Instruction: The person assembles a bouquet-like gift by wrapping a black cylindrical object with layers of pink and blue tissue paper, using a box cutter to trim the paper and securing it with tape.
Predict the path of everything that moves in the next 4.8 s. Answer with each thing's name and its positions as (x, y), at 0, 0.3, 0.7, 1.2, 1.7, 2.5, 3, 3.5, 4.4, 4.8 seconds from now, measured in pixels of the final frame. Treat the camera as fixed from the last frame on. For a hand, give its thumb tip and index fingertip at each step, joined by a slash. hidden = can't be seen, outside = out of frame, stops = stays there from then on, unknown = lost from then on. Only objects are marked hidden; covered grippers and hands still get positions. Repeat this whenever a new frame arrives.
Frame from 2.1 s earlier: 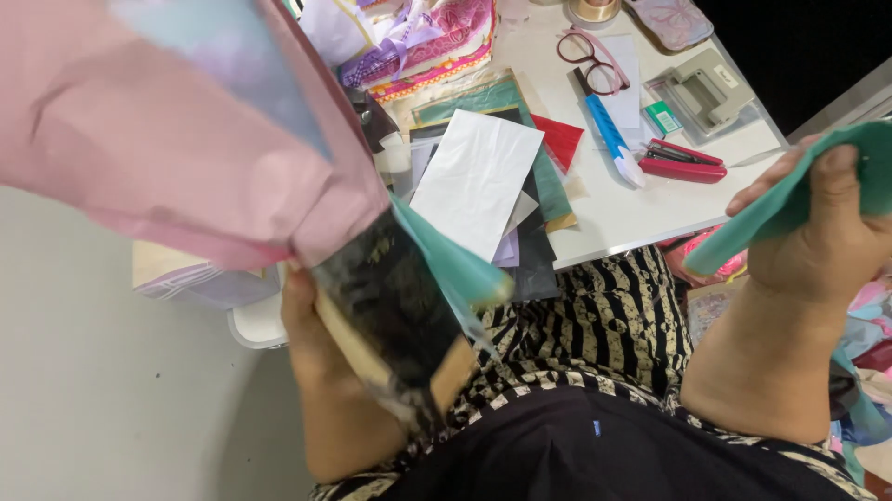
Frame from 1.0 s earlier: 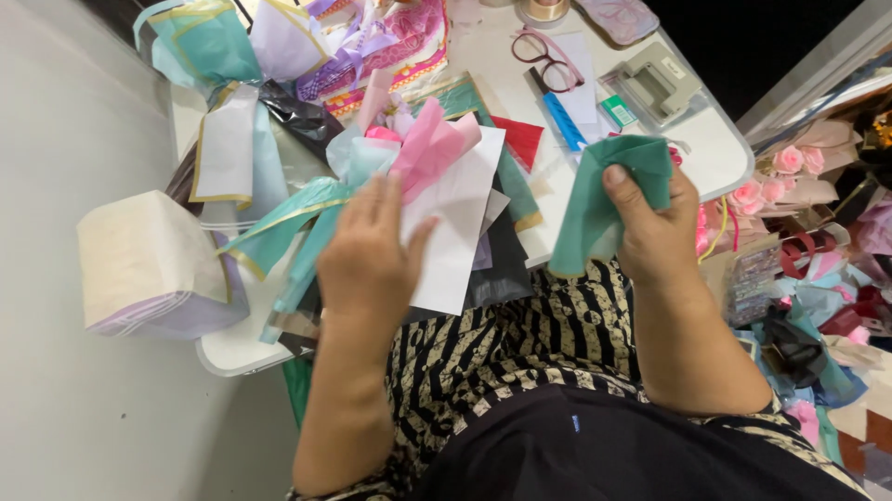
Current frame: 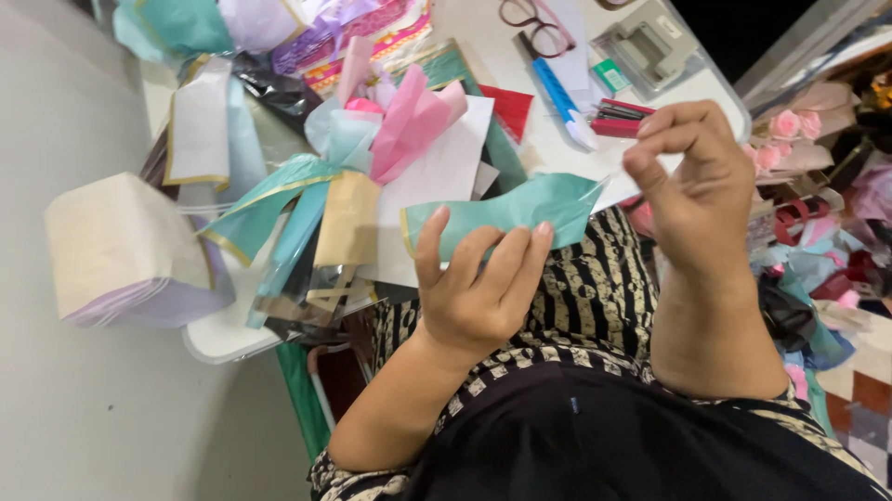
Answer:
teal sheet with one gold edge: (509, 216) (519, 226) (539, 219) (541, 216) (525, 209) (436, 211) (412, 217) (440, 216) (527, 260) (511, 256)
left hand: (538, 223)/(544, 232) (497, 230)/(531, 237) (514, 222)/(539, 230) (521, 225)/(540, 229) (490, 221)/(505, 224) (412, 206)/(395, 187) (379, 213)/(369, 196) (407, 210)/(400, 195) (477, 237)/(489, 212) (467, 240)/(477, 210)
right hand: (630, 151)/(641, 156) outside/(890, 87) (799, 121)/(793, 120) (747, 140)/(756, 131) (754, 137)/(774, 128) (774, 106)/(775, 104) (732, 142)/(734, 131) (800, 111)/(803, 117) (572, 228)/(564, 185) (522, 245)/(522, 213)

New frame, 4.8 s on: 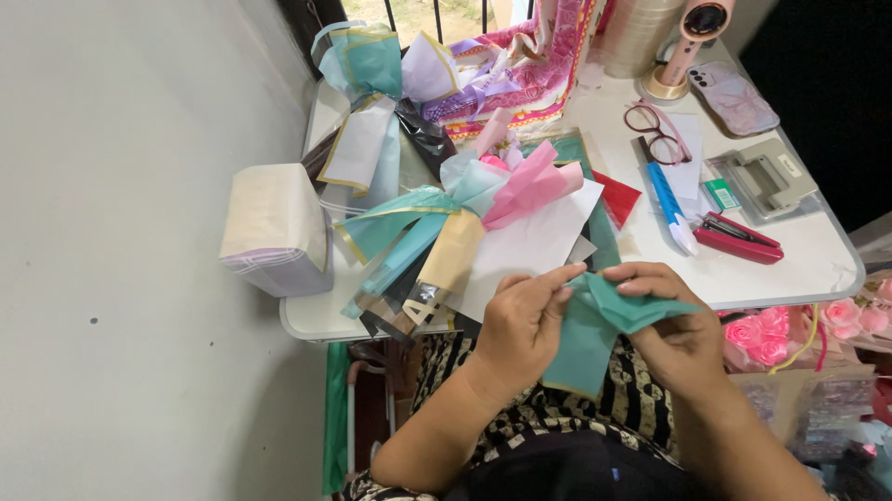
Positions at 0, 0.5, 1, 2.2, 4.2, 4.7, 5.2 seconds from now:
teal sheet with one gold edge: (602, 320) (630, 321) (630, 315) (658, 281) (546, 243) (549, 229) (567, 236)
left hand: (568, 293)/(582, 270) (586, 333)/(603, 271) (560, 306)/(564, 251) (600, 341)/(610, 297) (537, 280)/(560, 254) (586, 283)/(548, 224) (559, 294)/(563, 253)
right hand: (613, 314)/(621, 286) (632, 305)/(648, 285) (680, 287)/(689, 273) (708, 246)/(734, 213) (878, 246)/(846, 242) (668, 211)/(678, 205) (663, 207)/(680, 187)

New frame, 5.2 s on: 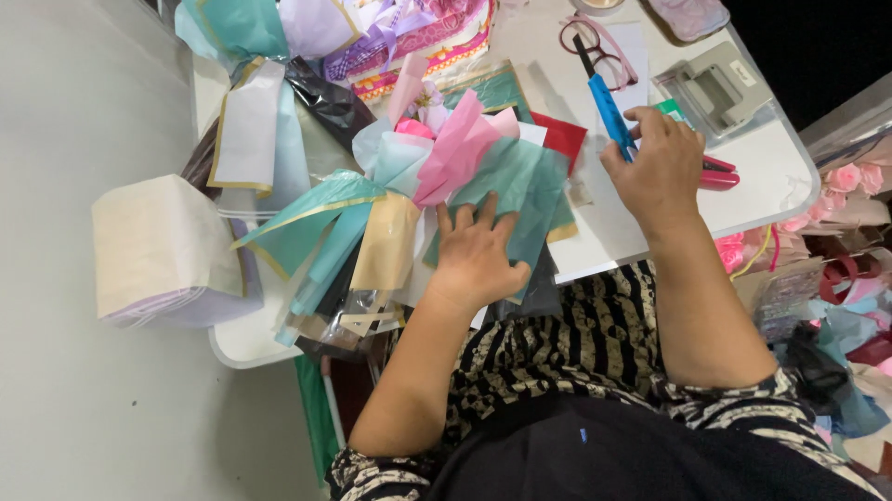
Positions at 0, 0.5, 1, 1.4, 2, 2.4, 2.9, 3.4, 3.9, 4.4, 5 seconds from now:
pink and blue wrapped bouquet: (400, 191) (400, 191) (400, 191) (400, 191) (400, 191) (400, 191) (395, 176) (467, 159) (547, 160) (503, 164) (380, 126)
teal sheet with one gold edge: (513, 195) (510, 202) (502, 212) (510, 212) (500, 217) (502, 215) (479, 217) stops
teal sheet with two gold edges: (302, 218) (302, 218) (302, 218) (302, 218) (302, 218) (302, 218) (290, 205) (365, 198) (449, 243) (417, 281) (364, 367)
blue box cutter: (609, 111) (575, 204) (571, 194) (594, 193) (561, 181) (550, 160) stops
left hand: (514, 261)/(512, 212) (504, 233)/(509, 210) (494, 249)/(490, 214) (475, 256)/(486, 228) (482, 248)/(475, 214) (482, 236)/(472, 203) (404, 245)/(366, 194) (457, 244)/(430, 206) (471, 297)/(360, 240) (427, 286)/(408, 291) (379, 375)/(363, 382)
right hand: (613, 143)/(629, 117) (604, 233)/(596, 207) (601, 222)/(592, 193) (630, 229)/(617, 197) (590, 215)/(583, 184) (571, 192)/(570, 164) (559, 196)/(562, 173) (510, 253)/(491, 177) (560, 214)/(568, 156) (525, 221)/(560, 158) (468, 118)/(458, 99)

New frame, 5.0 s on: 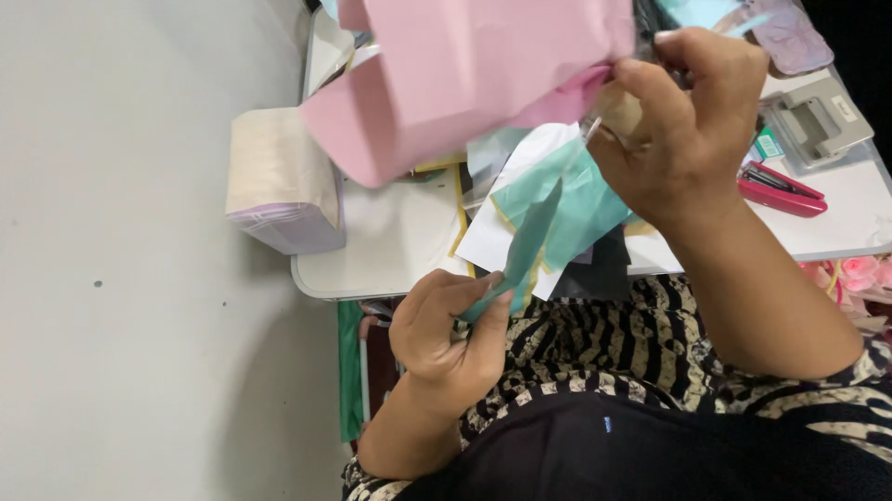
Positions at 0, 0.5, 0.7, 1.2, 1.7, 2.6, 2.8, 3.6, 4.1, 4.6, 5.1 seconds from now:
pink and blue wrapped bouquet: (537, 77) (556, 37) (560, 29) (566, 46) stops
teal sheet with two gold edges: (523, 257) (427, 243) (441, 240) (536, 192) (580, 212) (623, 241) (623, 248) (596, 245) (605, 252) (609, 272) (583, 236)
left hand: (502, 290)/(487, 293) (407, 253)/(398, 264) (425, 243)/(415, 242) (530, 224)/(505, 190) (586, 254)/(568, 216) (626, 267)/(611, 265) (629, 277)/(610, 282) (597, 259)/(583, 261) (617, 261)/(596, 268) (619, 247)/(608, 260) (558, 213)/(558, 242)

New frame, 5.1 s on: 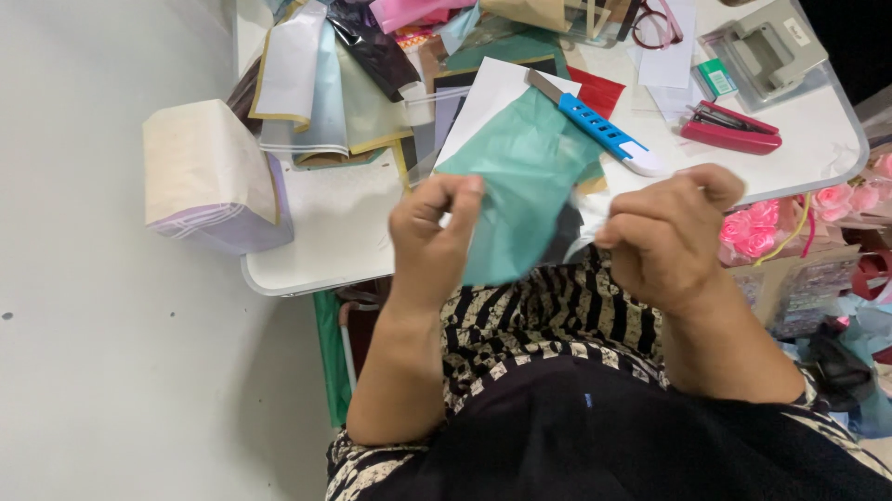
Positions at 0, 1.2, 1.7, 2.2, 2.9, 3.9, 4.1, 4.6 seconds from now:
teal sheet with two gold edges: (513, 209) (503, 249) (500, 232) (511, 229) (509, 225) (501, 197) (438, 160) (408, 123)
left hand: (484, 186)/(488, 218) (436, 180)/(440, 197) (435, 176)/(435, 195) (447, 171)/(447, 191) (447, 172)/(443, 190) (432, 157)/(430, 170) (381, 156)/(380, 173) (402, 162)/(403, 168)
right hand: (607, 220)/(602, 235) outside outside outside outside (857, 150)/(850, 158) (863, 154)/outside (875, 141)/(881, 120)

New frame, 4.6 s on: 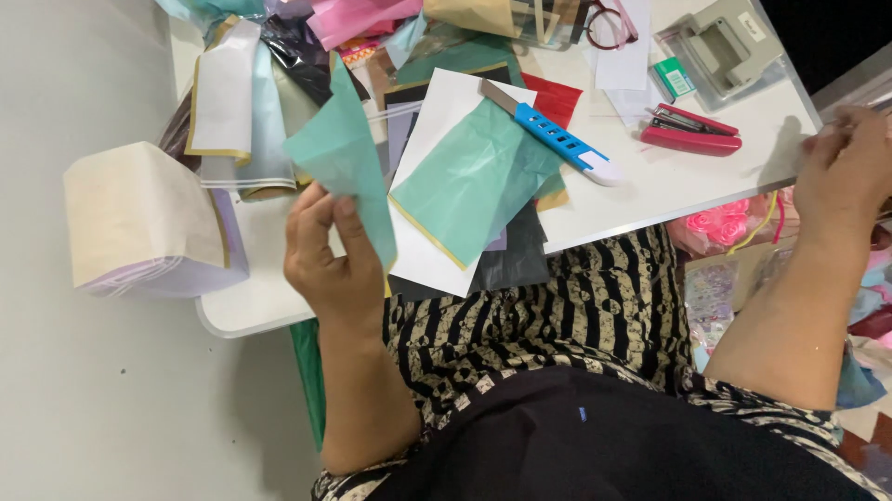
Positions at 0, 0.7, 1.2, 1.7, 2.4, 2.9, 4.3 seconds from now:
pink and blue wrapped bouquet: (429, 17) (429, 17) (429, 17) (429, 17) (429, 17) (429, 17) outside
teal sheet with two gold edges: (346, 160) (544, 255) (482, 191) (484, 183) (484, 176) (477, 180) (477, 180)
blue box cutter: (549, 132) (549, 132) (549, 132) (533, 121) (552, 107) (503, 145) (520, 154)
left hand: (342, 204)/(347, 206) (490, 229)/(491, 249) (452, 191)/(387, 151) (486, 223)/(474, 180) (488, 227)/(478, 169) (487, 215)/(469, 157) outside
right hand: (834, 130)/(839, 108) (598, 256)/(587, 203) (520, 161)/(547, 99) (527, 166)/(541, 113) (562, 152)/(559, 115) (521, 189)/(519, 146) (536, 194)/(554, 157)

